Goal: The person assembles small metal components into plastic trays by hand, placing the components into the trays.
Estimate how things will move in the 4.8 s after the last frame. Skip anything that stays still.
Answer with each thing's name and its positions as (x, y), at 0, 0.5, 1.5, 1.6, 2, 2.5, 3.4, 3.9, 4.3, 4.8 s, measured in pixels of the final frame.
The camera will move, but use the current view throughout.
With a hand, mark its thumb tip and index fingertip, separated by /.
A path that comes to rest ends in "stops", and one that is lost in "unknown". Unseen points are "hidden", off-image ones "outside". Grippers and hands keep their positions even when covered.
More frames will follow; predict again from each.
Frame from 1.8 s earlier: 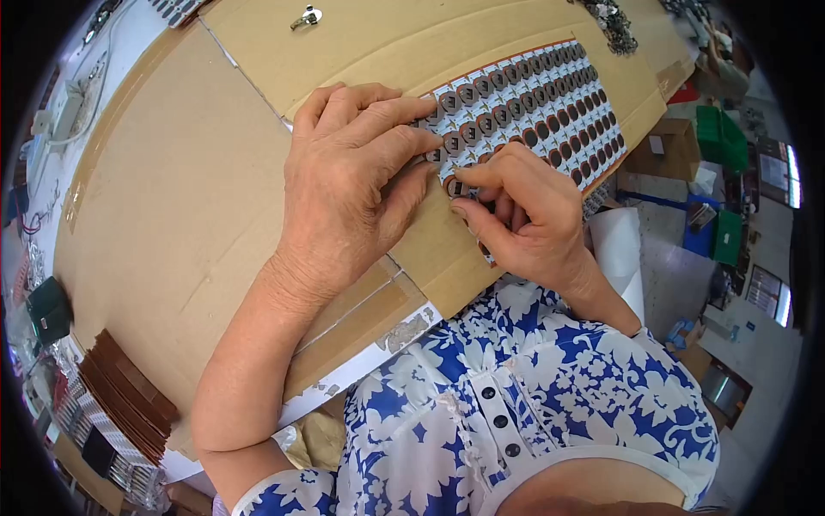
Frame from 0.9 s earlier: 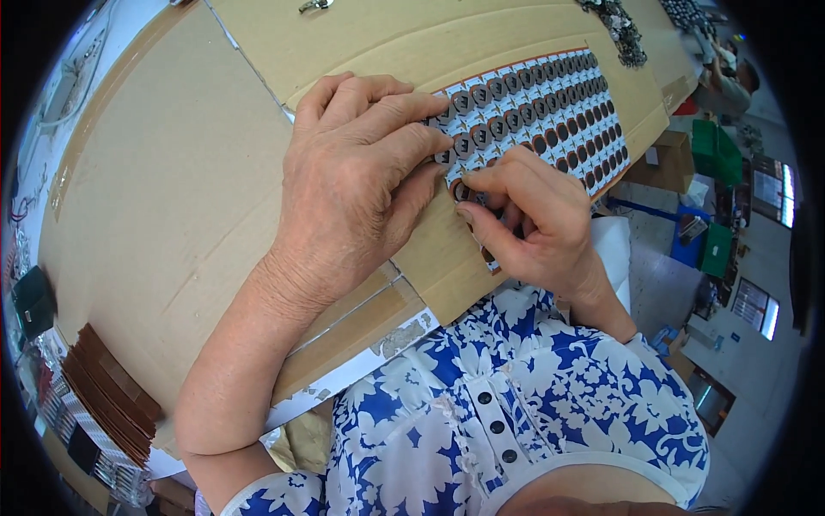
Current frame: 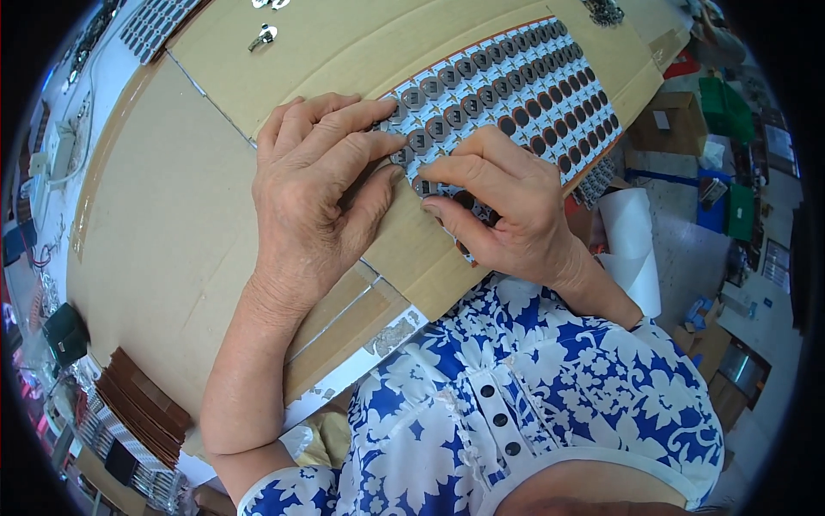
left hand: (382, 175)/(390, 143) (383, 174)/(394, 141) (384, 176)/(389, 147) (387, 176)/(389, 145) (391, 173)/(394, 145) (384, 178)/(395, 146) (388, 171)/(396, 141) (390, 174)/(396, 143) (389, 167)/(397, 137) (387, 160)/(385, 115)
right hand: (438, 199)/(429, 169) (441, 199)/(444, 184) (439, 210)/(440, 193) (443, 207)/(441, 189) (444, 199)/(438, 182) (460, 196)/(459, 175) (435, 199)/(440, 179) (440, 198)/(445, 184) (467, 188)/(472, 166) (510, 161)/(519, 151)

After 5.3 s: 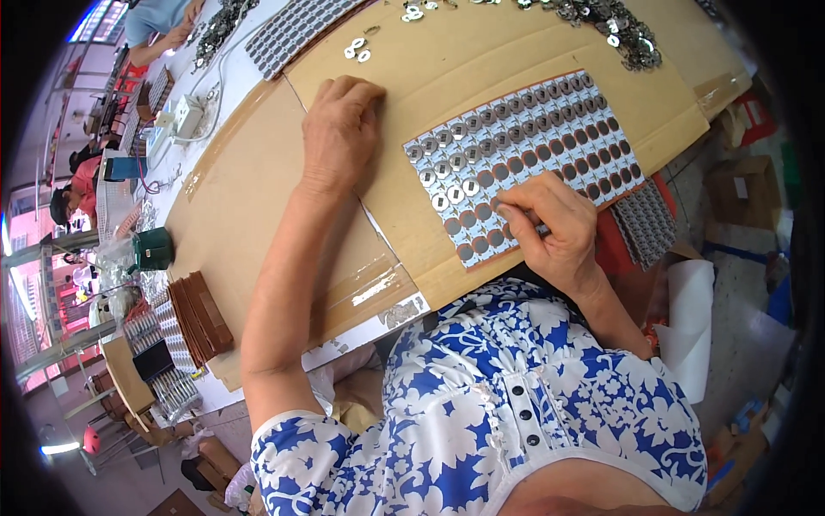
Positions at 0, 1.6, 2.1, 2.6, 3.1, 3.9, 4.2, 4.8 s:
slotted metal disc: hidden (483, 240) (485, 179) (481, 178) stops
left hand: (370, 101)/(377, 86) (476, 249)/(472, 232) (490, 263)/(494, 230) (487, 267)/(490, 233) (483, 271)/(490, 235) (490, 272)/(495, 221) (487, 270)/(482, 220) (479, 271)/(477, 220)
right hand: (510, 204)/(508, 200) (514, 235)/(502, 222) (504, 189)/(498, 175) (499, 178)/(499, 173) (501, 179)/(501, 176) (485, 45)/(478, 36) (431, 27)/(430, 14) (530, 50)/(519, 38)

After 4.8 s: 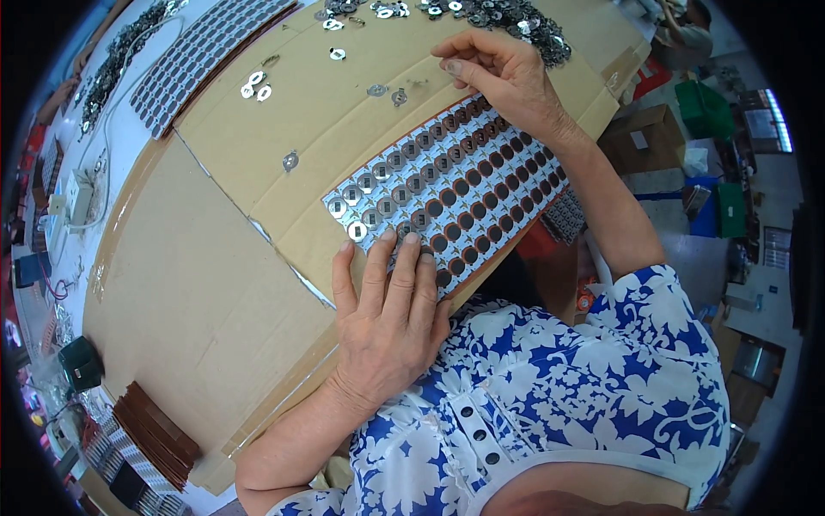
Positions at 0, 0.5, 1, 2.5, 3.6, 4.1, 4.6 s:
slotted metal disc: (447, 64) (412, 83) (428, 81) (440, 198) stops
slotted metal disc: (400, 97) (400, 97) (400, 97) (400, 97) (391, 91) (455, 186) (456, 189)
left hand: (436, 306)/(425, 258) (437, 307)/(427, 257) (438, 300)/(427, 254) (444, 292)/(439, 248) stops
right hand: (451, 66)/(437, 53) (430, 76)/(421, 72) (456, 79)/(441, 71) (448, 201)/(450, 196) (411, 91)/(404, 83) (469, 174)/(465, 170) (465, 184)/(463, 179)

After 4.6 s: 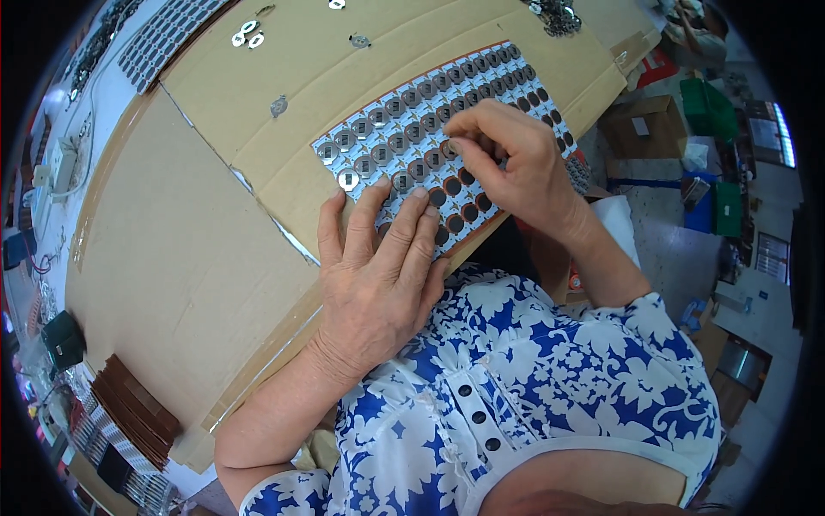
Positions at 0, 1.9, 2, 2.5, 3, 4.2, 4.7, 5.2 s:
slotted metal disc: (278, 106) (278, 106) (278, 106) (278, 106) (278, 106) (278, 106) (298, 73) (466, 149)
slotted metal disc: (449, 150) (445, 168) stops
slotted metal disc: (360, 40) (356, 33) (407, 45) (483, 70) (465, 161) hidden hidden (449, 159)
left hand: (429, 264)/(429, 211) (435, 279)/(420, 232) (434, 278)/(419, 230) (447, 278)/(443, 198) (440, 273)/(438, 205) (442, 278)/(436, 218) (445, 270)/(440, 207) (430, 270)/(423, 210)
right hand: (459, 145)/(457, 139) (378, 38)/(362, 27) (411, 44)/(396, 38) (485, 69)/(476, 60) (483, 157)/(474, 151) (379, 109)/(375, 98) (307, 75)/(307, 62) (471, 152)/(467, 142)

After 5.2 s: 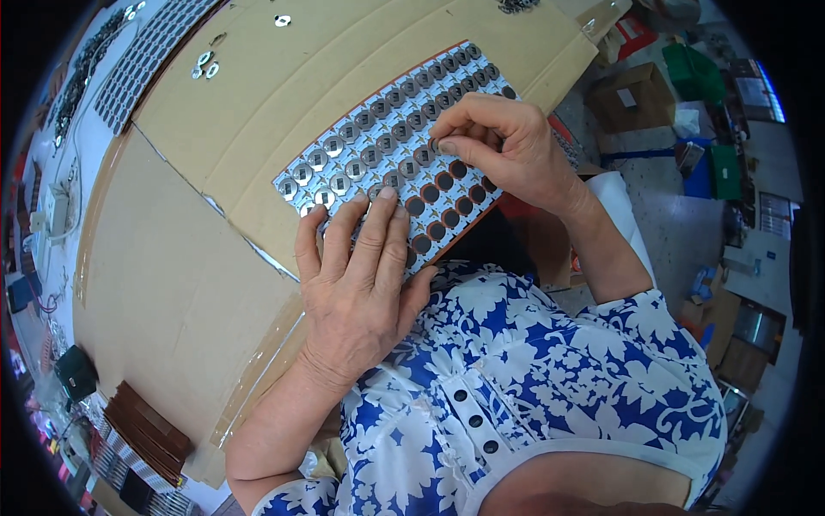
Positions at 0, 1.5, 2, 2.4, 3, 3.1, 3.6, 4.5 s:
tray with rows of round slots: (405, 160) (412, 186) (405, 185) (392, 179) stops
slotted metal disc: (437, 144) (419, 176) (419, 176) (419, 176) (419, 176) (419, 176) (419, 176) hidden
slotted metal disc: hidden hidden (447, 32) (446, 23) (443, 141) (432, 161) (432, 164) (421, 164)
left hand: (417, 274)/(400, 214) (432, 298)/(403, 220) (414, 304)/(396, 225) (413, 301)/(396, 222) (412, 301)/(397, 219) (412, 299)/(396, 219) (414, 297)/(404, 210) (425, 289)/(407, 204)
right hand: (446, 146)/(440, 136) outside (448, 33)/(441, 24) (447, 27)/(441, 20) (456, 139)/(445, 127) (447, 158)/(443, 146) (448, 165)/(449, 156) (418, 14)/(418, 6)

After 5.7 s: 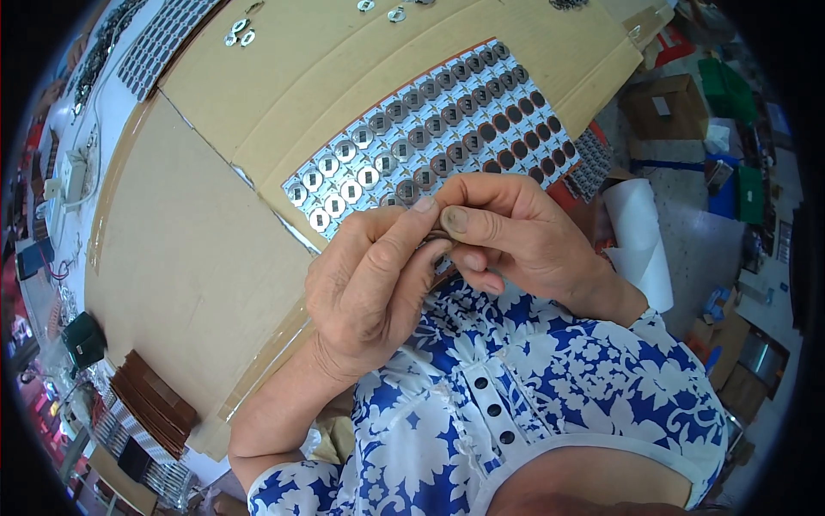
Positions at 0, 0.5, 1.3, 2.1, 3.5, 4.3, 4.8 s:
tray with rows of round slots: (436, 155) (436, 155) (436, 155) (436, 155) (436, 155) (436, 155) (448, 173)
slotted metal disc: (438, 230) (458, 230) (481, 136) hidden (480, 134) hidden hidden
slotted metal disc: (396, 14) (396, 14) (396, 14) (396, 14) (501, 125) (505, 131) hidden
left hand: (434, 245)/(431, 201) (458, 275)/(432, 253) (454, 260)/(446, 190) (460, 255)/(446, 182) (459, 261)/(449, 186) (464, 267)/(452, 196) (454, 281)/(444, 212)
right hand: (445, 212)/(417, 230) (468, 216)/(451, 206) (487, 142)/(485, 128) (460, 72)/(457, 60) (510, 127)/(500, 122) (512, 137)/(511, 129) outside

